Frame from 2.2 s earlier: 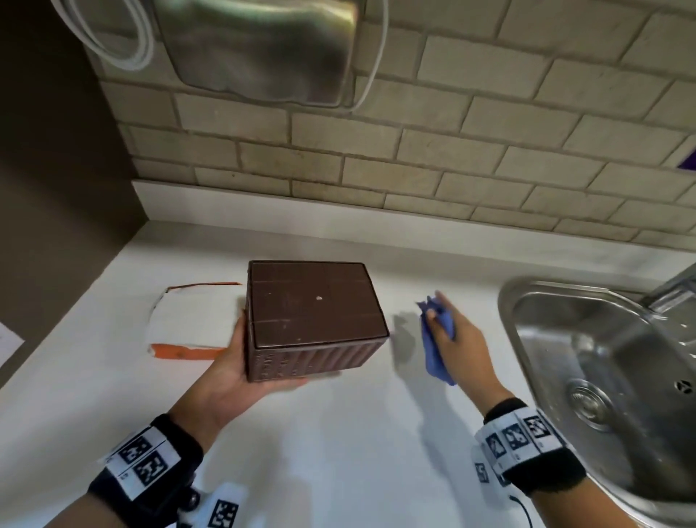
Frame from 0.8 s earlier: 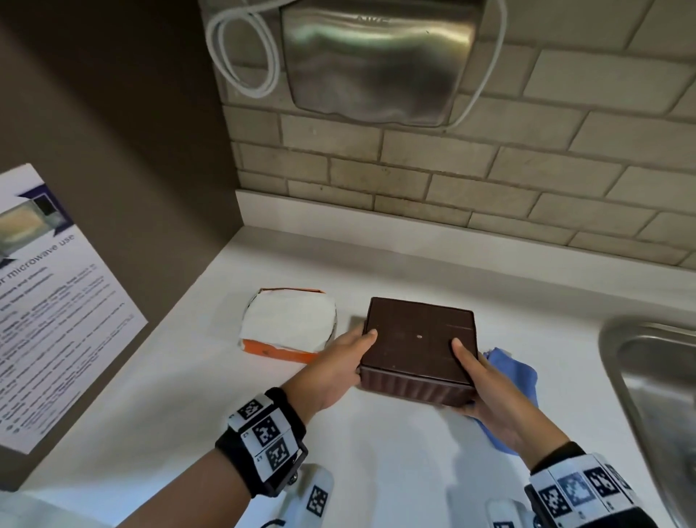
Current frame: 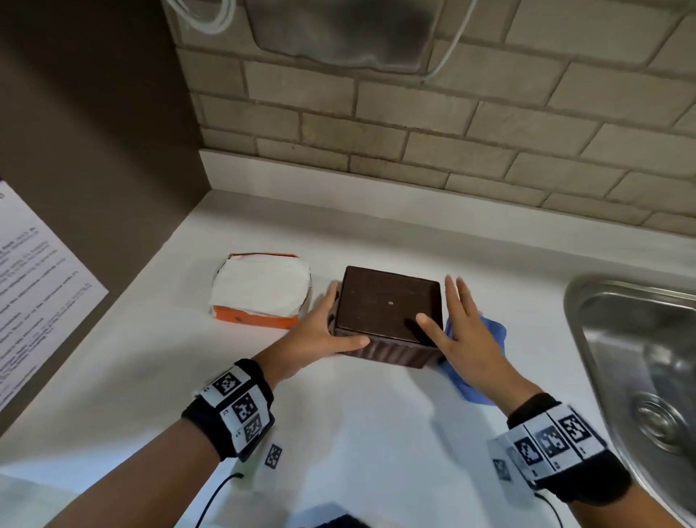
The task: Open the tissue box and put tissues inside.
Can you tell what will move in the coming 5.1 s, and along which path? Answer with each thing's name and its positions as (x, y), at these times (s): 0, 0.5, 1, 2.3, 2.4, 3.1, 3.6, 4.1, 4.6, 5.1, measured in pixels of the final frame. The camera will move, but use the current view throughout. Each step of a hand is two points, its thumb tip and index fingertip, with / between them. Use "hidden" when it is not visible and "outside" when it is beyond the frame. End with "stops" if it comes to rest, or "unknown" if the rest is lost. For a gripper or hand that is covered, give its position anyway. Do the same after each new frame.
brown woven tissue box: (388, 324) (386, 325) (387, 324) (386, 301) stops
flat brown box lid: (389, 306) (388, 303) (389, 299) (384, 399) (379, 418) (385, 431) stops
stack of white tissues: (261, 284) (261, 284) (261, 284) (261, 284) (261, 284) (261, 284) (261, 284) (260, 289) (262, 300) (252, 301)
left hand: (370, 340)/(342, 280) (372, 351)/(351, 283) (364, 341)/(354, 287) (335, 379)/(345, 372) (333, 398)/(335, 403) (277, 355)/(284, 366) (252, 280)/(246, 264) (260, 293)/(233, 277) (259, 293)/(232, 287) (260, 295)/(223, 279)
right hand: (416, 316)/(444, 275) (467, 361)/(442, 321) (459, 346)/(442, 311) (448, 354)/(426, 354) (433, 382)/(417, 368) (411, 394)/(401, 385) (284, 285)/(288, 262) (276, 299)/(292, 286) (277, 315)/(291, 293) (276, 318)/(280, 290)

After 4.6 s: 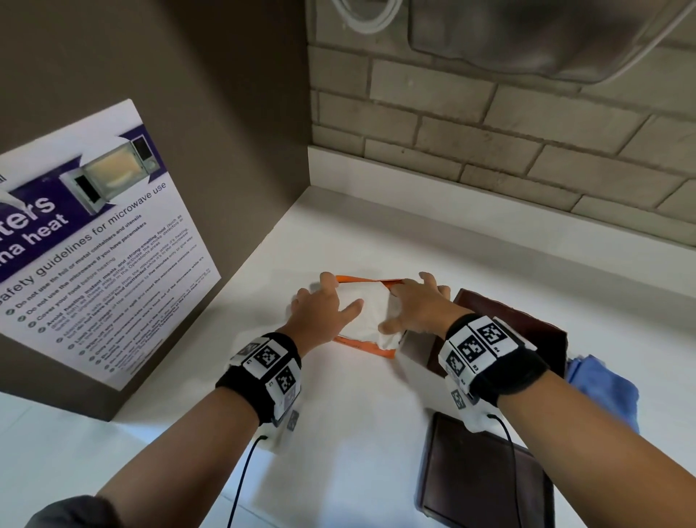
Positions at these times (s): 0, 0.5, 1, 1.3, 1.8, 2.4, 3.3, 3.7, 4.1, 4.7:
stack of white tissues: (367, 311) (359, 312) (357, 307) (359, 306) (342, 266) (439, 275) (570, 355) (546, 354) (539, 354) (552, 361)
left hand: (358, 302)/(331, 290) (365, 306)/(324, 281) (371, 311)/(338, 287) (368, 307)/(349, 287) (320, 256)/(327, 252) (367, 257)/(388, 254) (493, 321)/(472, 300) (482, 327)/(481, 309) (478, 335)/(483, 309) (470, 338)/(491, 321)
right hand: (379, 329)/(391, 307) (378, 332)/(381, 302) (376, 330)/(383, 296) (378, 327)/(382, 291) (453, 234)/(423, 249) (464, 275)/(412, 283) (559, 341)/(571, 332) (542, 340)/(547, 328) (535, 344)/(537, 331) (550, 370)/(515, 327)

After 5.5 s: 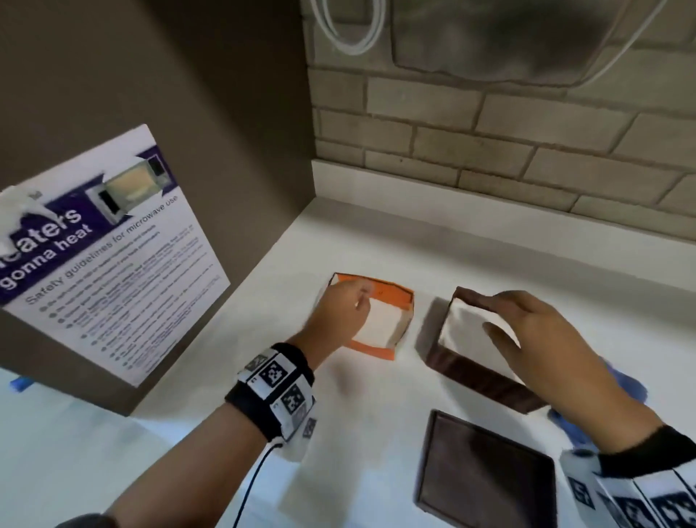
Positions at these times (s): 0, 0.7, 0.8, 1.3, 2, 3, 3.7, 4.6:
stack of white tissues: (375, 321) (364, 313) (367, 317) (365, 324) (440, 293) (510, 333) (503, 337) (511, 343)
left hand: (362, 295)/(375, 288) (357, 323)/(334, 304) (361, 319)/(342, 304) (364, 318)/(367, 309) (429, 262)/(429, 262) (475, 304)/(460, 291) (470, 327)/(467, 305) (482, 331)/(493, 313)
right hand: (487, 330)/(477, 298) (396, 337)/(393, 308) (403, 332)/(398, 305) (380, 344)/(405, 313) (482, 284)/(472, 276) (553, 333)/(561, 346) (551, 354)/(543, 323) (548, 368)/(545, 331)

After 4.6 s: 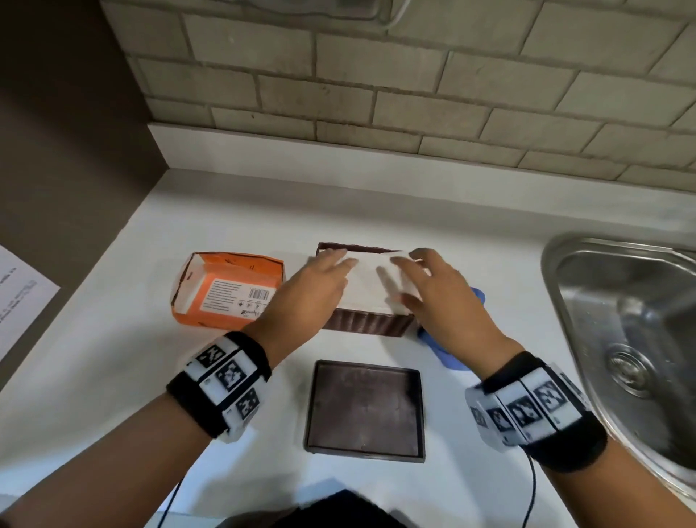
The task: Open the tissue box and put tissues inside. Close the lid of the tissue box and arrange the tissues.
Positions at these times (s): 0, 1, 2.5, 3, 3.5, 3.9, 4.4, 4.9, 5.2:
brown woven tissue box: (368, 303) (368, 303) (368, 303) (368, 303) (368, 303) (361, 295) (362, 278) (355, 258) (347, 283)
flat brown box lid: (365, 410) (366, 414) (367, 278) (363, 280) (367, 286) (366, 281) (363, 305) (350, 299) hidden
stack of white tissues: (369, 282) (363, 281) hidden hidden hidden hidden hidden hidden (342, 241)
left hand: (343, 277)/(353, 258) (319, 379)/(319, 368) (325, 253)/(319, 266) (347, 259)/(342, 236) (348, 260)/(334, 230) (334, 256)/(330, 266) (325, 291)/(315, 256) (266, 232)/(310, 249) (247, 235)/(309, 250)
right hand: (399, 297)/(394, 264) (415, 405)/(425, 409) (407, 277)/(415, 278) (384, 257)/(393, 231) (384, 253)/(396, 236) (399, 260)/(390, 293) (401, 297)/(403, 264) (399, 301)/(413, 246) (401, 327)/(363, 309)

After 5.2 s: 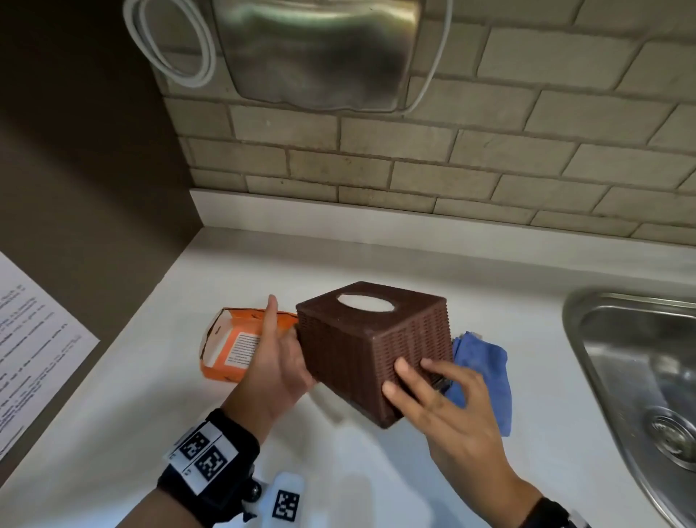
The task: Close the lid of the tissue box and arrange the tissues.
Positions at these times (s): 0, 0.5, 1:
stack of white tissues: (365, 303) (355, 304) (380, 327)
left hand: (277, 296)/(332, 309) (313, 312)/(332, 300) (337, 343)/(341, 322)
right hand: (425, 391)/(389, 375) (434, 381)/(450, 329) (419, 347)/(402, 332)

